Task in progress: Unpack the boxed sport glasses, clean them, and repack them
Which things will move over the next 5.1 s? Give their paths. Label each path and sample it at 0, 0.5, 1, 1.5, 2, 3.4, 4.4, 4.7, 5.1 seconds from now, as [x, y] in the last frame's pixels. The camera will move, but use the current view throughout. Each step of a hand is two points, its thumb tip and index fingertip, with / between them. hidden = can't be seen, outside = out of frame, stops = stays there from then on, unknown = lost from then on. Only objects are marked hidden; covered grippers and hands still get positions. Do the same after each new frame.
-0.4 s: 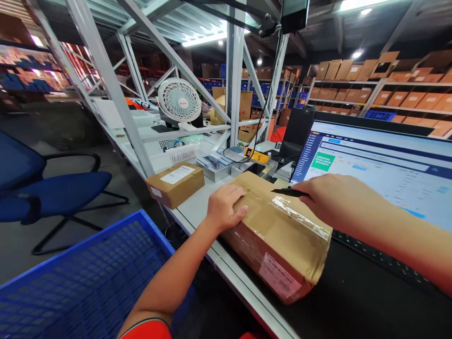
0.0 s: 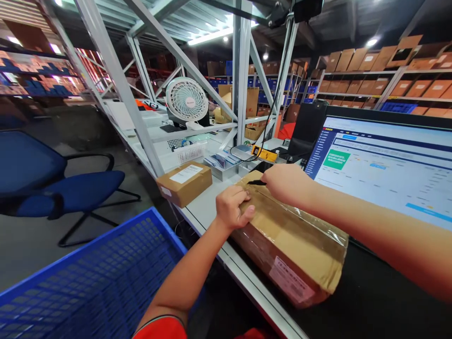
taped brown cardboard shipping box: [288, 240] [287, 239] [289, 239] [286, 237] [286, 233] [286, 230] [300, 229] [296, 239] [295, 247]
black utility knife: [259, 183] [304, 202] [267, 186] [293, 204] [341, 236] hidden [399, 234] [334, 209] [333, 220]
left hand: [255, 206]/[252, 203] [258, 206]/[254, 201] [258, 207]/[253, 203] [257, 206]/[252, 203] [273, 206]/[257, 196] [276, 216]/[273, 203] [330, 270]/[334, 244] [311, 281]/[322, 255] [315, 282]/[310, 259]
right hand: [273, 182]/[271, 186] [317, 203]/[314, 207] [279, 185]/[277, 191] [318, 209]/[310, 214] [386, 259]/[366, 262] [423, 287]/[410, 292] [384, 244]/[377, 225] [332, 225]/[325, 207] [326, 237]/[321, 216]

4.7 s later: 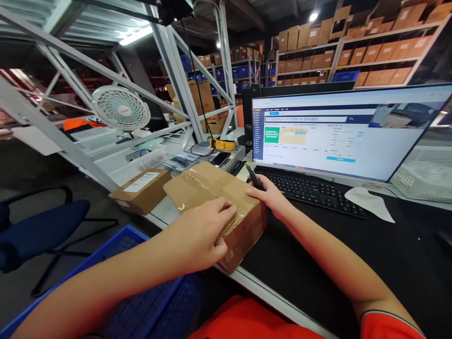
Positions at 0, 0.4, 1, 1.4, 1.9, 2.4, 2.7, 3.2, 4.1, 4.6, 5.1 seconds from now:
taped brown cardboard shipping box: [218, 209] [216, 215] [212, 216] [212, 216] [211, 220] [210, 222] [206, 226] [189, 237] [165, 241] [163, 241] [151, 240]
black utility knife: [254, 178] [251, 187] [250, 192] [252, 192] [250, 193] [248, 195] [244, 200] [231, 215] [194, 207] [172, 211] [176, 214]
left hand: [222, 235]/[236, 215] [224, 234]/[227, 220] [206, 244]/[204, 226] [205, 236]/[200, 238] [218, 244]/[198, 234] [204, 235]/[205, 239] [197, 239]/[198, 244] [169, 246]/[172, 245] [142, 257]/[148, 258] [136, 263]/[150, 262] [121, 258]/[135, 258]
right hand: [246, 190]/[250, 178] [240, 200]/[244, 186] [238, 206]/[243, 192] [241, 207]/[244, 193] [239, 209]/[243, 193] [237, 210]/[240, 195] [232, 214]/[236, 196] [219, 228]/[221, 210] [187, 214]/[192, 207] [173, 193]/[177, 201] [175, 194]/[181, 196]

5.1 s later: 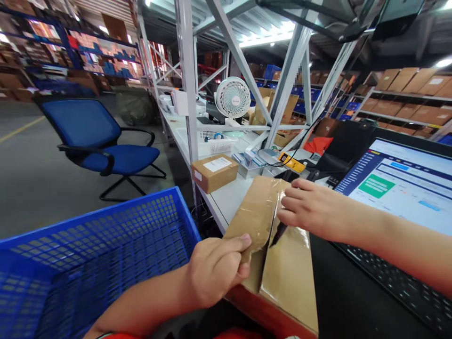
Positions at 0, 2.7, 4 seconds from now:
taped brown cardboard shipping box: [272, 254] [261, 240] [278, 259]
black utility knife: [280, 230] outside hidden
left hand: [245, 257]/[245, 260] [225, 250]/[216, 241] [256, 302]/[264, 227]
right hand: [287, 209]/[291, 214] outside [311, 329]/[327, 326]

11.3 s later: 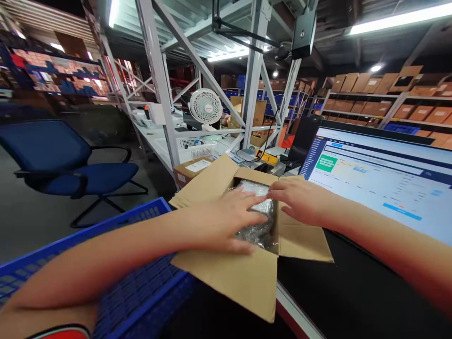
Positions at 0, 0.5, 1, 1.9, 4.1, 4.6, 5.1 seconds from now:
taped brown cardboard shipping box: [247, 231] [239, 225] [255, 224] [252, 219] [254, 210] stops
clear bubble wrap: [256, 215] [240, 222] [258, 197] [298, 190] hidden [287, 167] [273, 164]
gray sport glasses box: [256, 202] [241, 217] [262, 193] [300, 191] [259, 197] [256, 192] [256, 192]
left hand: [253, 248]/[265, 224] [236, 288]/[229, 256] [244, 228]/[231, 219] [235, 181]/[230, 186] [245, 224]/[248, 203] [287, 158]/[292, 149] unknown
right hand: [281, 204]/[266, 202] [250, 215]/[217, 207] [276, 198]/[256, 157] [324, 187]/[326, 144] unknown

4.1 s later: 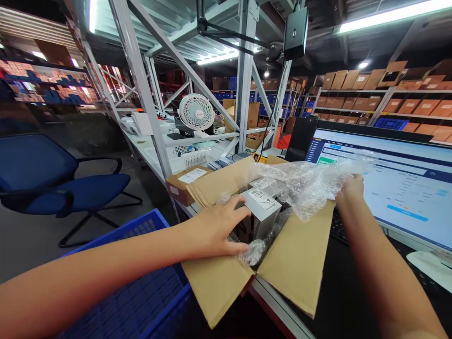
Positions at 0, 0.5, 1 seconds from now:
clear bubble wrap: hidden [287, 174] [273, 172]
left hand: [246, 248]/[248, 221] [286, 165]/[291, 154] unknown

